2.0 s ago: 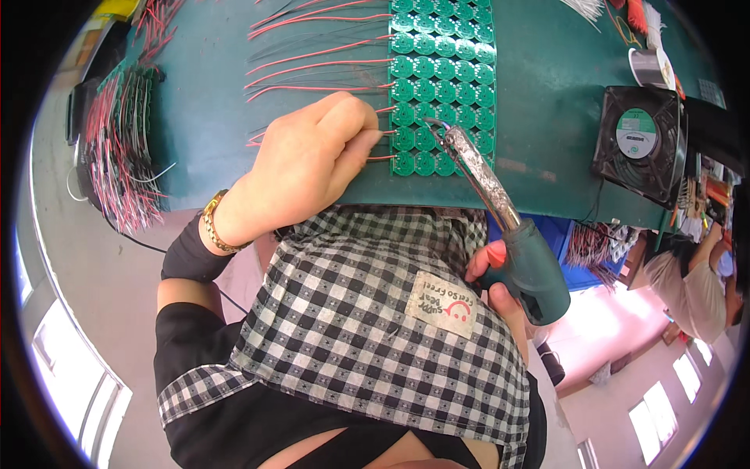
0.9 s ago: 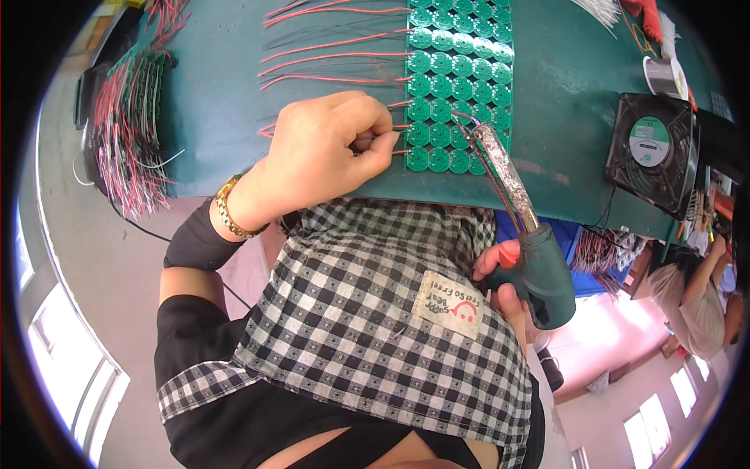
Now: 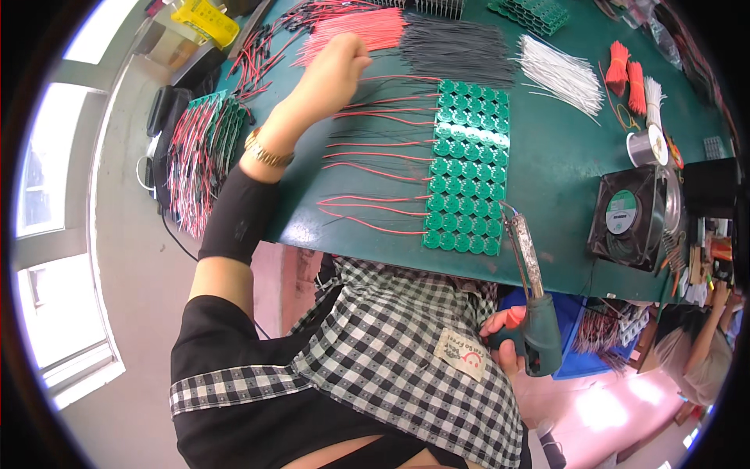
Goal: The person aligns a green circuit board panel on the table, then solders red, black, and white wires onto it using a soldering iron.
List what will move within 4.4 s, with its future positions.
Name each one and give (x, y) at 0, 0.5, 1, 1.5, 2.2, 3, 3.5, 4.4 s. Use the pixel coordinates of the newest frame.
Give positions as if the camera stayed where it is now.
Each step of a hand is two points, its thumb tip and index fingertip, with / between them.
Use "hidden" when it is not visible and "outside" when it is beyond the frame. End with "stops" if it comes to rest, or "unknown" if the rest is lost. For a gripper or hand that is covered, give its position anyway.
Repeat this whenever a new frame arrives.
soldering iron with dark green handle: (538, 300) (529, 302) (510, 310) (506, 308) (530, 306) (537, 312) (534, 301) (575, 228)
small bunch of white wires: hidden hidden hidden hidden hidden (585, 82) (612, 90) (422, 50)
thin black wire: hidden (401, 227) (412, 235) (415, 232) (413, 233) hidden hidden hidden
left hand: (368, 64)/(363, 65) (396, 224)/(392, 220) (402, 236)/(398, 234) (402, 234)/(400, 232) (396, 234)/(393, 232) (559, 84)/(559, 79) (599, 87)/(587, 72) (422, 63)/(412, 61)
right hand: (506, 346)/(522, 305) (502, 347)/(503, 311) (494, 355)/(492, 325) (493, 350)/(490, 332) (505, 347)/(502, 318) (497, 341)/(512, 315) (498, 338)/(510, 305) (546, 296)/(544, 247)

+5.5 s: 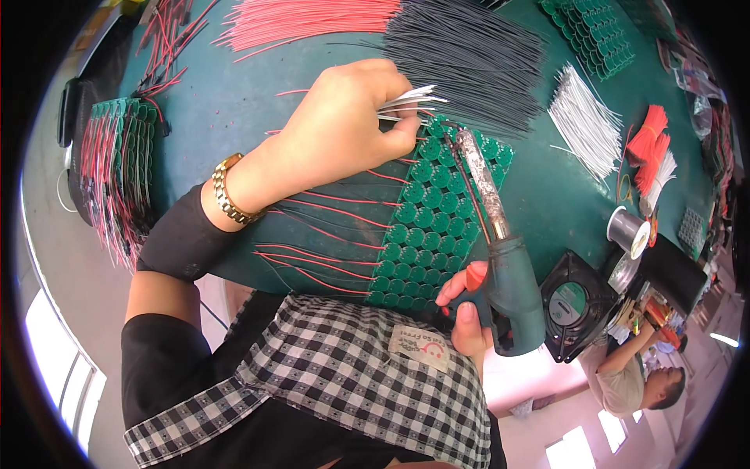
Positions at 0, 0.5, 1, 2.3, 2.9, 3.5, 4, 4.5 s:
soldering iron with dark green handle: (505, 244) (500, 249) (527, 256) (494, 254) (523, 261) (547, 265) (539, 229) (531, 210)
small bunch of white wires: (402, 102) (400, 103) (403, 100) (410, 112) (411, 102) (426, 82) (444, 67) (456, 72)
left hand: (404, 116)/(405, 107) (402, 116)/(403, 109) (406, 114)/(400, 111) (399, 132)/(400, 124) (405, 125)/(399, 115) (416, 104)/(410, 97) (437, 94)/(430, 84) (446, 93)/(439, 86)
right hand: (459, 308)/(479, 264) (456, 311)/(473, 282) (475, 316)/(492, 269) (457, 311)/(458, 302) (479, 322)/(490, 273) (502, 317)/(509, 267) (505, 288)/(500, 238) (494, 272)/(489, 234)

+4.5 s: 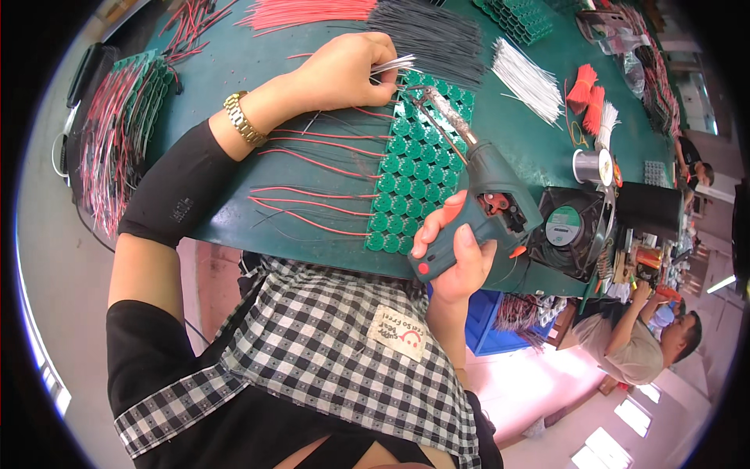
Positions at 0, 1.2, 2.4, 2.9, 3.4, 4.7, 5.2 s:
soldering iron with dark green handle: (484, 159) (509, 217) (498, 208) (486, 187) (480, 184) (495, 206) (490, 229)
small bunch of white wires: (390, 66) (388, 64) (392, 36) (378, 90) (385, 96) (383, 91) (386, 89)
left hand: (385, 86)/(378, 81) (383, 84)/(376, 79) (378, 37)/(377, 31) (370, 98)/(368, 87) stops
right hand: (466, 227)/(452, 197) (490, 296)/(469, 236) (489, 288)/(462, 231) (472, 268)/(457, 214) (461, 267)/(450, 219) (473, 285)/(463, 231) (454, 297)/(460, 246)

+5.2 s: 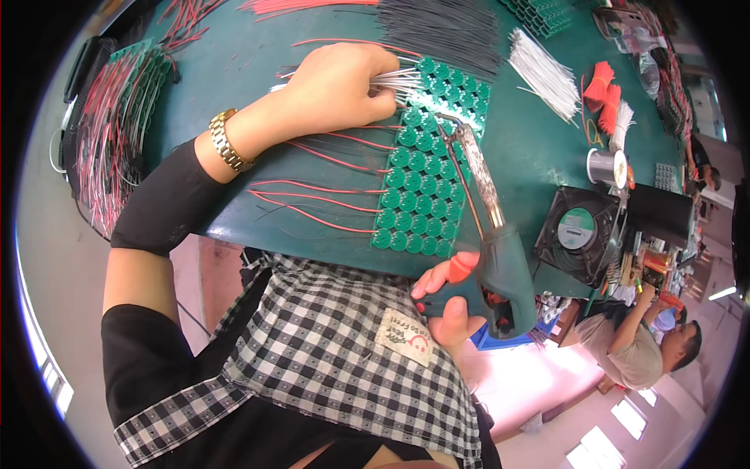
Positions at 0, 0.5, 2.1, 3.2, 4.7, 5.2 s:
soldering iron with dark green handle: (500, 234) (523, 234) (500, 218) (486, 244) (489, 244) (477, 226)
small bunch of white wires: (394, 80) (387, 67) (398, 100) (369, 106) (381, 115) (391, 118)
left hand: (382, 90)/(373, 82) (393, 80)/(386, 71) (390, 103)/(384, 93) (367, 116)/(377, 103) (380, 127)/(374, 113) (384, 127)/(383, 113)
right hand: (460, 304)/(468, 249) (470, 293)/(486, 249) (458, 286)/(469, 238) (442, 305)/(459, 256) (444, 307)/(460, 256) (442, 300)/(446, 249)

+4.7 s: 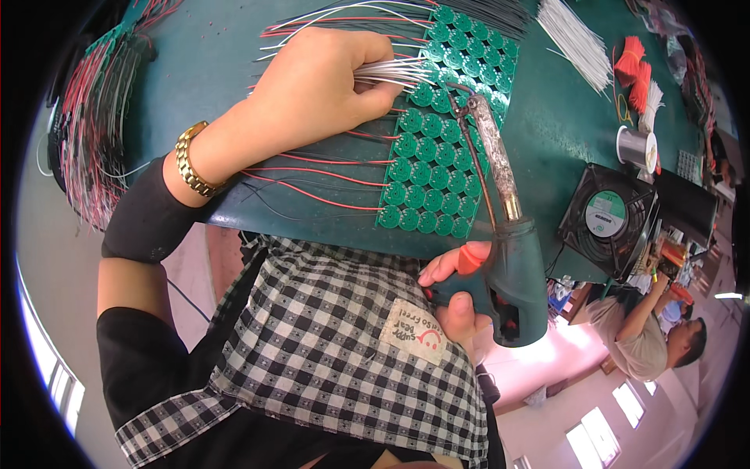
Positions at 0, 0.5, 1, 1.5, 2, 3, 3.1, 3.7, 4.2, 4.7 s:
soldering iron with dark green handle: (513, 227) (500, 205) (495, 203) (492, 202) (514, 207) (508, 260) (509, 284) (478, 242) (469, 235) (471, 238)
small bunch of white wires: (387, 73) (398, 75) (403, 84) (407, 85) (415, 92) (359, 54) (379, 92) (370, 111) stops
left hand: (385, 86)/(378, 70) (390, 86)/(388, 70) (384, 88)/(398, 75) (382, 91)/(393, 79) (390, 89)/(376, 82) (352, 68)/(360, 61) (361, 96)/(364, 86) (359, 120)/(355, 114) (357, 126)/(350, 115) (358, 128)/(352, 116)
right hand: (459, 300)/(479, 238) (457, 291)/(463, 229) (455, 289)/(461, 235) (445, 289)/(453, 245) (476, 290)/(484, 227) (458, 313)/(472, 271) (452, 305)/(463, 281) (437, 289)/(443, 260) (434, 286)/(438, 264) (431, 285)/(432, 270)

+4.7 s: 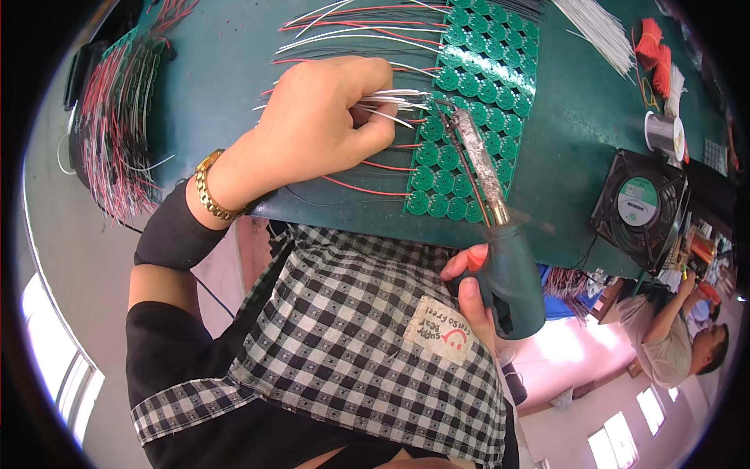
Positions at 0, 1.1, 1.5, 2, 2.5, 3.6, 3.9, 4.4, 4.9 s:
soldering iron with dark green handle: (503, 230) (513, 239) (505, 234) (503, 249) (490, 248) (506, 263) (503, 264) (494, 261) (520, 262)
small bunch of white wires: (391, 101) (389, 102) (387, 95) (364, 84) (394, 112) (396, 114) (401, 152) (400, 150) (396, 148)
left hand: (381, 115)/(374, 103) (375, 114)/(372, 101) (376, 110)/(369, 98) (373, 97)/(374, 90) (386, 124)/(387, 110) (387, 125)/(388, 111) (377, 143)/(384, 138) stops
right hand: (461, 279)/(463, 264) (468, 284)/(478, 248) (459, 282)/(466, 254) (458, 286)/(461, 267) (453, 288)/(454, 277) (478, 307)/(482, 271) (472, 309)/(470, 282) (466, 307)/(464, 288) (477, 309)/(481, 275)

